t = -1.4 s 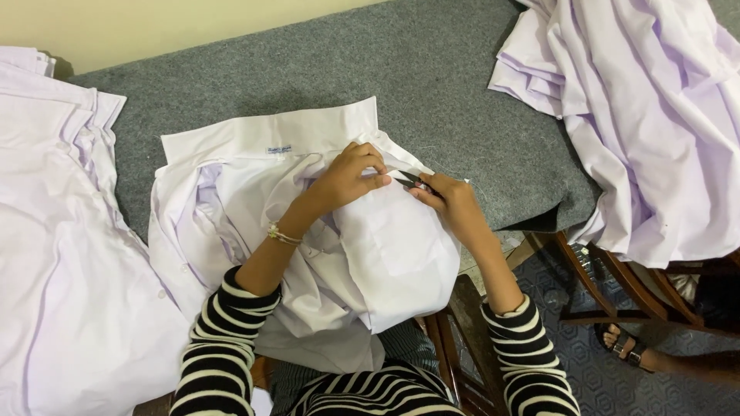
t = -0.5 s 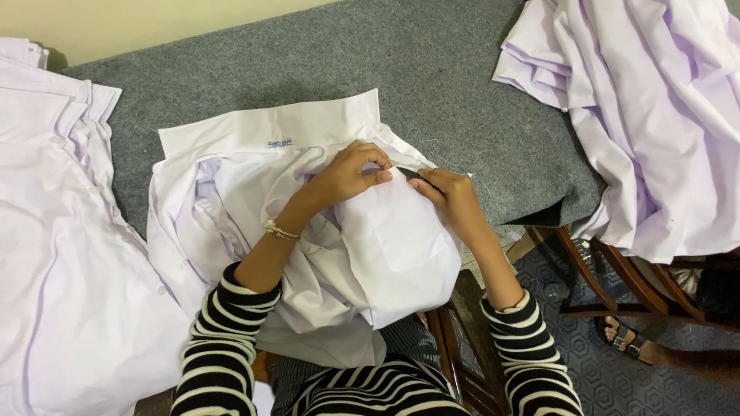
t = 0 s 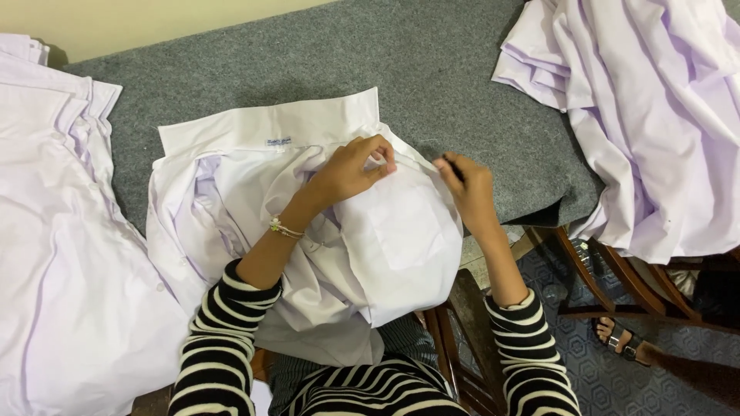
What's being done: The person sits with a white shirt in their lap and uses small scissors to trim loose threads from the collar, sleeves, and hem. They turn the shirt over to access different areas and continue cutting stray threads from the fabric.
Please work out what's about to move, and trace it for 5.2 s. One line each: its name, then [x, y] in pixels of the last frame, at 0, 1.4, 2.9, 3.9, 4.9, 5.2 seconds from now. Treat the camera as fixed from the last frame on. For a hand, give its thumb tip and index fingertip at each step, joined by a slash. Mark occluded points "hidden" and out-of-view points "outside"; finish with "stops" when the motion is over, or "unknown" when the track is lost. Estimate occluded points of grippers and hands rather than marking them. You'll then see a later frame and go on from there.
white shirt with badge: [310, 231] [313, 228] [308, 216] [309, 215] [313, 213] [316, 213]
pink and black thread snips: [453, 169] [467, 160] [404, 128] [409, 115] [455, 115] [440, 120]
left hand: [394, 170]/[393, 162] [388, 127]/[382, 117] [390, 156]/[374, 115] [386, 157]/[370, 115] [391, 118]/[401, 109] [407, 122]/[401, 122]
right hand: [434, 163]/[438, 159] [448, 165]/[462, 169] [394, 137]/[405, 130] [381, 129]/[406, 124] [426, 128]/[444, 119] [418, 128]/[433, 129]

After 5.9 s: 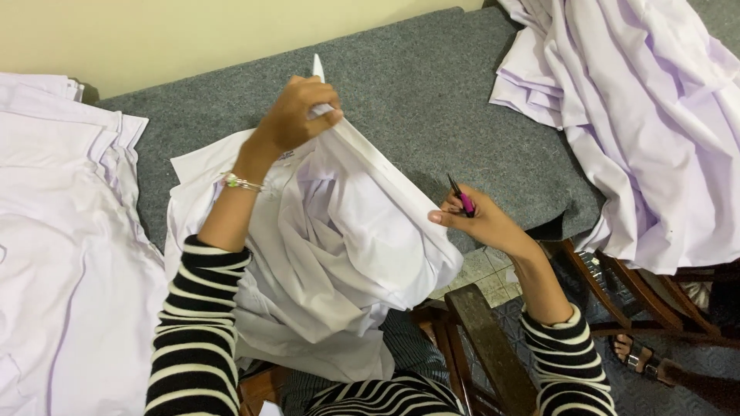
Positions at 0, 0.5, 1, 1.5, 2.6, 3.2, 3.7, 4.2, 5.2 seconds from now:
white shirt with badge: [318, 237] [307, 238] [310, 240] [310, 243] [305, 250] [312, 247] [314, 239] [314, 233] [308, 234]
pink and black thread snips: [462, 199] [469, 224] [477, 235] [479, 229] [504, 224] [495, 207] [507, 181] [476, 191] [459, 221]
left hand: [342, 116]/[332, 121] [278, 113]/[262, 126] [235, 122]/[229, 128] [276, 135]/[279, 133] [386, 207]/[381, 205] [393, 203]/[390, 198] [407, 203]/[415, 206] [412, 203]/[420, 203] [376, 193]/[373, 190]
right hand: [431, 219]/[454, 213] [439, 243]/[468, 235] [441, 256]/[469, 249] [438, 243]/[469, 238] [458, 240]/[495, 237] [448, 220]/[483, 219] [462, 180]/[496, 182] [434, 207]/[468, 203] [428, 239]/[454, 231]

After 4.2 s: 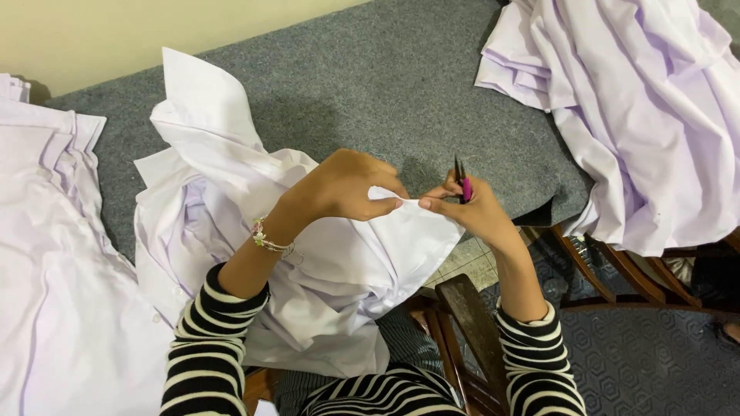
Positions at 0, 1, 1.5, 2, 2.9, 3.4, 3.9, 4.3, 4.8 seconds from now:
white shirt with badge: [295, 237] [290, 236] [292, 237] [290, 235] [290, 237] [290, 238] [287, 256] [283, 258] [261, 268]
pink and black thread snips: [464, 184] [446, 215] [431, 217] [438, 207] [437, 233] [491, 198] [490, 178] [453, 241] [363, 339]
left hand: [397, 200]/[406, 199] [360, 188]/[357, 184] [358, 187]/[355, 183] [357, 186]/[356, 182] [360, 190]/[355, 184] [358, 189]/[355, 184] [398, 220]/[396, 214] [324, 178]/[311, 179] [265, 245]/[258, 246]
right hand: [420, 202]/[456, 196] [416, 234]/[442, 225] [417, 224]/[429, 219] [412, 229]/[431, 213] [430, 234]/[417, 223] [463, 189]/[464, 188] [456, 162]/[471, 198] [422, 261]/[414, 227] [352, 329]/[342, 316]

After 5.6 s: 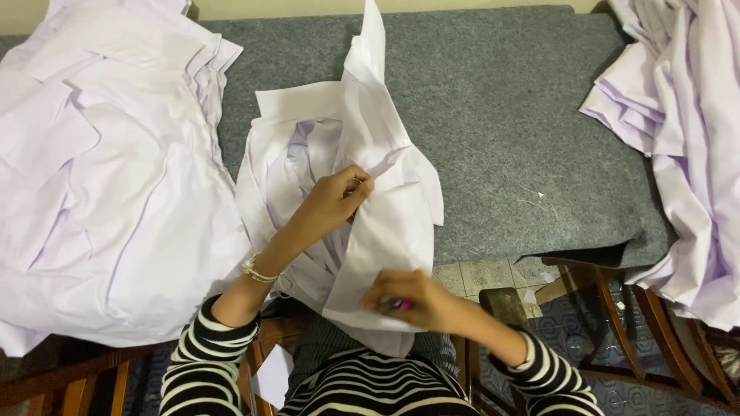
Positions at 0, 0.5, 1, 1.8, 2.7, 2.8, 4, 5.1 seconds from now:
white shirt with badge: [353, 214] [349, 199] [342, 199] [345, 199] [343, 203] [343, 202] [341, 194] [349, 190]
pink and black thread snips: [400, 305] [423, 188] [413, 187] [433, 207] [486, 192] [492, 181] [425, 226] [444, 212]
left hand: [365, 184]/[369, 185] [356, 251]/[353, 261] [352, 278]/[329, 294] [343, 215]/[354, 198] [342, 227]/[343, 199] [347, 231]/[342, 196] [354, 231]/[330, 194] [398, 219]/[393, 211]
right hand: [376, 315]/[365, 308] [399, 178]/[402, 201] [382, 189]/[390, 181] [391, 206]/[395, 193] [453, 177]/[460, 182] [463, 170]/[474, 174] [397, 221]/[394, 218] [412, 206]/[409, 205]

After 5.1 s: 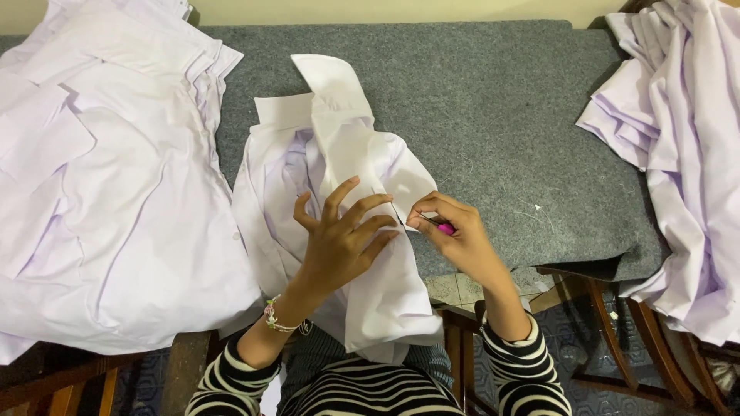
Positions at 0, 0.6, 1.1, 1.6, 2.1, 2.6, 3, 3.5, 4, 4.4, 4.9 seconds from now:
pink and black thread snips: [442, 226] [427, 226] [408, 239] [398, 242] [391, 240] [391, 240] [391, 239] [445, 205] [502, 176] [445, 176] [553, 146]
left hand: [396, 232]/[391, 224] [380, 227]/[378, 227] [369, 231]/[365, 234] [365, 236]/[363, 234] [365, 234]/[363, 233] [367, 234]/[363, 231] [367, 234]/[363, 230] [392, 218]/[388, 212] [434, 202]/[442, 187] [334, 128]/[305, 96] [288, 120]/[280, 115]
right hand: [410, 220]/[408, 219] [411, 235]/[406, 211] [400, 258]/[397, 226] [397, 250]/[391, 235] [395, 250]/[390, 239] [394, 250]/[388, 239] [395, 248]/[390, 239] [427, 213]/[430, 180] [471, 170]/[482, 179] [414, 191]/[439, 185] [498, 139]/[529, 140]

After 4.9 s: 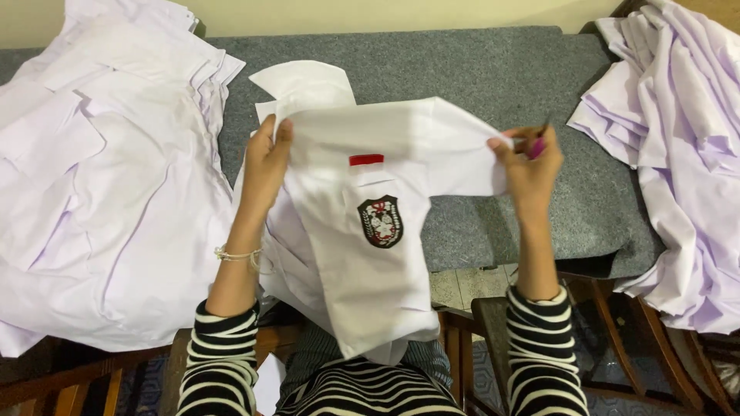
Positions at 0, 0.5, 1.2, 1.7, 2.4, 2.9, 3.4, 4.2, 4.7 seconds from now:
white shirt with badge: [353, 208] [364, 213] [364, 216] [376, 212] [377, 204] [374, 152] [374, 165] [362, 158] [361, 159]
pink and black thread snips: [538, 143] [548, 134] [488, 204] [528, 172] [443, 120] [495, 0] [448, 52] [353, 218] [418, 194]
left hand: [284, 123]/[278, 119] [332, 127]/[322, 124] [335, 156]/[344, 160] [270, 167]/[248, 165] [305, 150]/[274, 113] [271, 13]/outside [302, 88]/[264, 40] [305, 227]/[297, 202] [312, 237]/[304, 227]
right hand: [485, 139]/[515, 139] [519, 129]/[537, 131] [450, 220]/[467, 212] [507, 180]/[521, 178] [418, 138]/[446, 123] [463, 5]/outside [434, 58]/[452, 37] [352, 225]/[358, 219] [389, 197]/[402, 191]

